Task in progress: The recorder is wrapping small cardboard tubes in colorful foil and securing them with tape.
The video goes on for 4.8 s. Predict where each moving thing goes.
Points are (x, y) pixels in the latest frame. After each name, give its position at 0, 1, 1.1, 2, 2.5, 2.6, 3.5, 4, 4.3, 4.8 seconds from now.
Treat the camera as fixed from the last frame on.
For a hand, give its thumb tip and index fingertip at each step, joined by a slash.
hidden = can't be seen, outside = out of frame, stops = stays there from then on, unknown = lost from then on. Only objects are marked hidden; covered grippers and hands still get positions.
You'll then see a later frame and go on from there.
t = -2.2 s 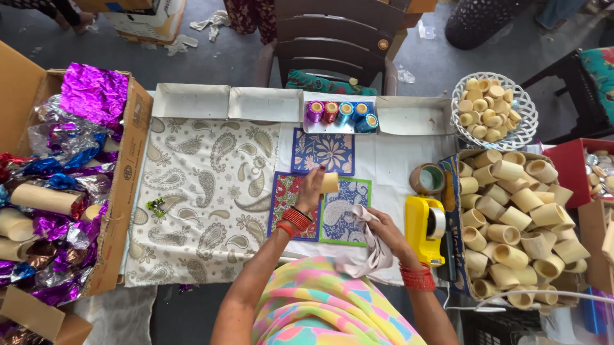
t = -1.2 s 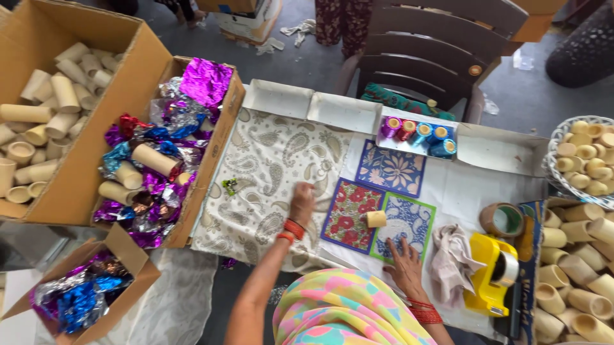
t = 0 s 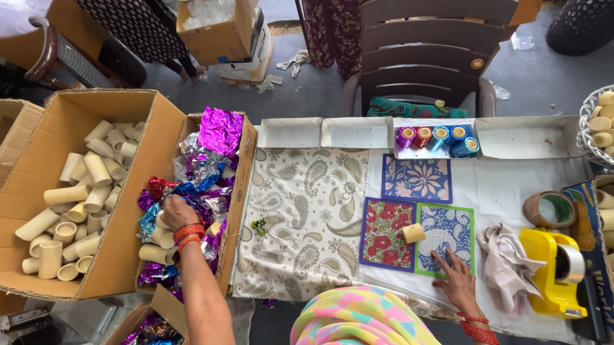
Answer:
purple foil sheet with silver back: hidden hidden hidden hidden (216, 192) (219, 188) (350, 203) (420, 238) (439, 229) (451, 228)
long beige cardboard tube: (165, 219) (139, 242) stops
left hand: (180, 200)/(179, 199) (214, 204)/(210, 201) (209, 204)/(207, 194) (215, 194)/(212, 193) (210, 194)/(205, 192) (210, 189)/(206, 186) (345, 192)/(345, 190) (400, 212)/(410, 203) (421, 238)/(420, 217) (424, 226)/(419, 232)
right hand: (433, 284)/(433, 252) (434, 284)/(433, 252) (434, 284)/(433, 252) (436, 286)/(433, 254) (438, 283)/(437, 251) (438, 284)/(436, 251) (439, 239)/(442, 220) (430, 251)/(429, 244) (452, 235)/(449, 230) (483, 230)/(468, 228)

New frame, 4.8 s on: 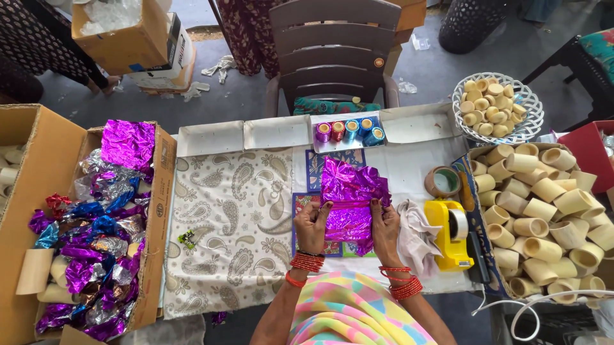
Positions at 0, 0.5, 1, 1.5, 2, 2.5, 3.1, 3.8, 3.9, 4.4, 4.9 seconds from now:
short pale tube: hidden hidden hidden hidden hidden hidden hidden hidden hidden (336, 230) (383, 232)
purple foil sheet with silver back: (352, 203) (365, 205) (359, 223) (361, 221) (355, 224) (361, 225) (352, 219) (352, 210) (350, 206) (327, 206) (346, 217)
left hand: (329, 204)/(327, 211) (290, 200)/(289, 197) (340, 221)/(346, 213) (342, 209)/(344, 214) (327, 206)/(325, 222) (335, 210)/(332, 229) (325, 209)/(323, 227) (333, 213)/(324, 204) (338, 220)/(326, 212) (317, 218)/(310, 214) (335, 226)/(327, 225)
right hand: (376, 201)/(367, 202) (392, 199)/(384, 198) (388, 206)/(373, 201) (382, 209)/(378, 194) (381, 209)/(376, 211) (378, 202)/(380, 193) (372, 229)/(369, 219) (382, 224)/(382, 222) (381, 221)/(381, 219) (337, 243)/(338, 222) (374, 238)/(378, 225)

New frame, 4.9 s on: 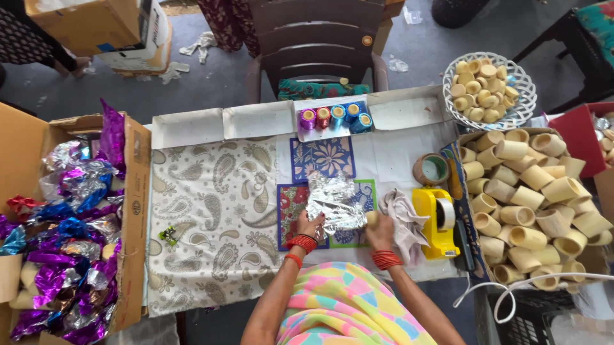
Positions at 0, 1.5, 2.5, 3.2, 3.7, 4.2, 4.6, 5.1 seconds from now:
short pale tube: (372, 218) (339, 218) (347, 222) (346, 221) (345, 219) hidden hidden hidden
purple foil sheet with silver back: (336, 204) (349, 201) (350, 202) (356, 207) (355, 211) (357, 209) (354, 207) (359, 216)
left hand: (324, 214)/(316, 213) (343, 232)/(341, 218) (344, 228)/(343, 213) (341, 226)/(346, 216) (336, 221)/(333, 219) (346, 222)/(351, 217) (341, 226)/(346, 221) (344, 226)/(349, 222)
right hand: (364, 225)/(367, 212) (342, 233)/(338, 209) (359, 237)/(358, 230) (353, 229)/(352, 221) (354, 221)/(354, 218) (354, 219)/(354, 215) (352, 219)/(352, 216) (356, 215)/(354, 216)

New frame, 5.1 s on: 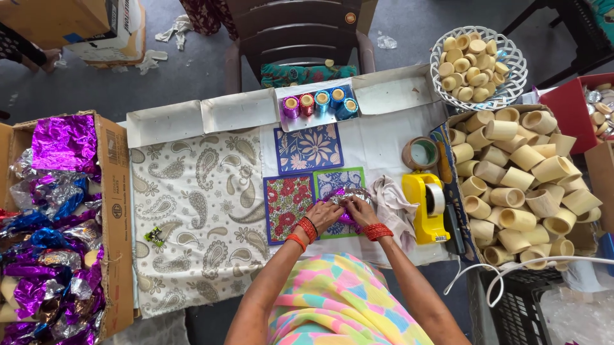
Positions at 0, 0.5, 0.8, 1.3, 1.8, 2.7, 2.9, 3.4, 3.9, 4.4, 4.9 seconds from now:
purple foil sheet with silver back: (348, 204) (339, 204) (337, 211) (335, 209) (333, 200) stops
left hand: (333, 215)/(338, 211) (333, 221)/(339, 216) (333, 222)/(339, 215) (332, 222)/(337, 217) (335, 222)/(339, 208) (334, 219)/(339, 195) (334, 220)/(335, 193) (335, 216)/(333, 191) (334, 214)/(332, 191) (332, 204)/(325, 193) (329, 200)/(326, 191)
right hand: (344, 203)/(343, 204) (342, 193)/(343, 180) (325, 192)/(320, 188) (320, 191)/(315, 188) (347, 209)/(343, 199) (343, 219)/(337, 205) (343, 216)/(335, 203) (339, 212)/(335, 199) (340, 216)/(334, 201) (342, 212)/(334, 198) (342, 210)/(334, 196)

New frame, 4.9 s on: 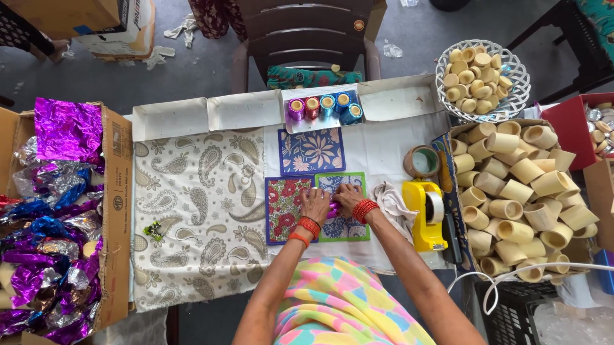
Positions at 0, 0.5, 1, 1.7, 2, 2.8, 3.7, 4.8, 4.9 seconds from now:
purple foil sheet with silver back: (332, 204) (326, 202) (332, 199) (336, 190) (322, 196) (340, 196) (351, 195) (354, 196) (356, 198)
left hand: (329, 204)/(326, 195) (332, 213)/(331, 204) (328, 200)/(326, 191) (330, 189)/(328, 190) (334, 194)/(333, 191) (334, 194)/(332, 187) (350, 202)/(334, 197) (351, 210)/(350, 196) (352, 211)/(351, 197)
right hand: (340, 215)/(334, 201) (338, 217)/(332, 202) (334, 210)/(331, 181) (337, 195)/(336, 186) (338, 196)/(335, 186) (367, 210)/(369, 199) (348, 227)/(359, 202) (364, 219)/(367, 199) (366, 212)/(368, 199)

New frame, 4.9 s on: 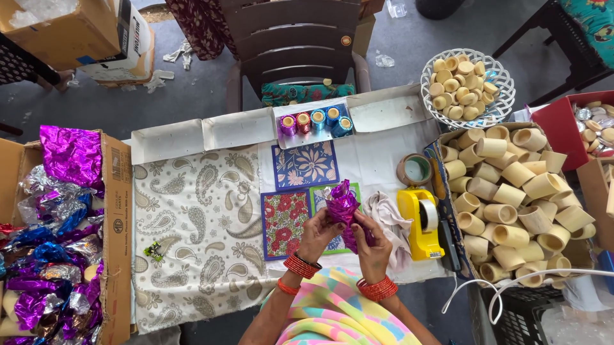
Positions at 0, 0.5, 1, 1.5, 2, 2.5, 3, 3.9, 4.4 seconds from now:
purple foil sheet with silver back: (345, 213) (348, 217) (345, 216) (350, 227) (359, 232) (353, 241) (354, 244) (347, 246) (346, 251)
left hand: (342, 226)/(341, 212) (346, 228)/(343, 212) (350, 232)/(346, 209) (359, 245)/(351, 216) (366, 252)/(356, 221) (363, 257)/(352, 222) (360, 261)/(352, 225) (352, 261)/(350, 228) (357, 264)/(353, 232)
right hand: (356, 227)/(357, 213) (359, 224)/(359, 220) (356, 226)/(359, 220) (363, 236)/(367, 231) (353, 259)/(368, 236) (353, 263)/(364, 242) (355, 259)/(356, 247) (363, 257)/(350, 244) (354, 246)/(349, 236)

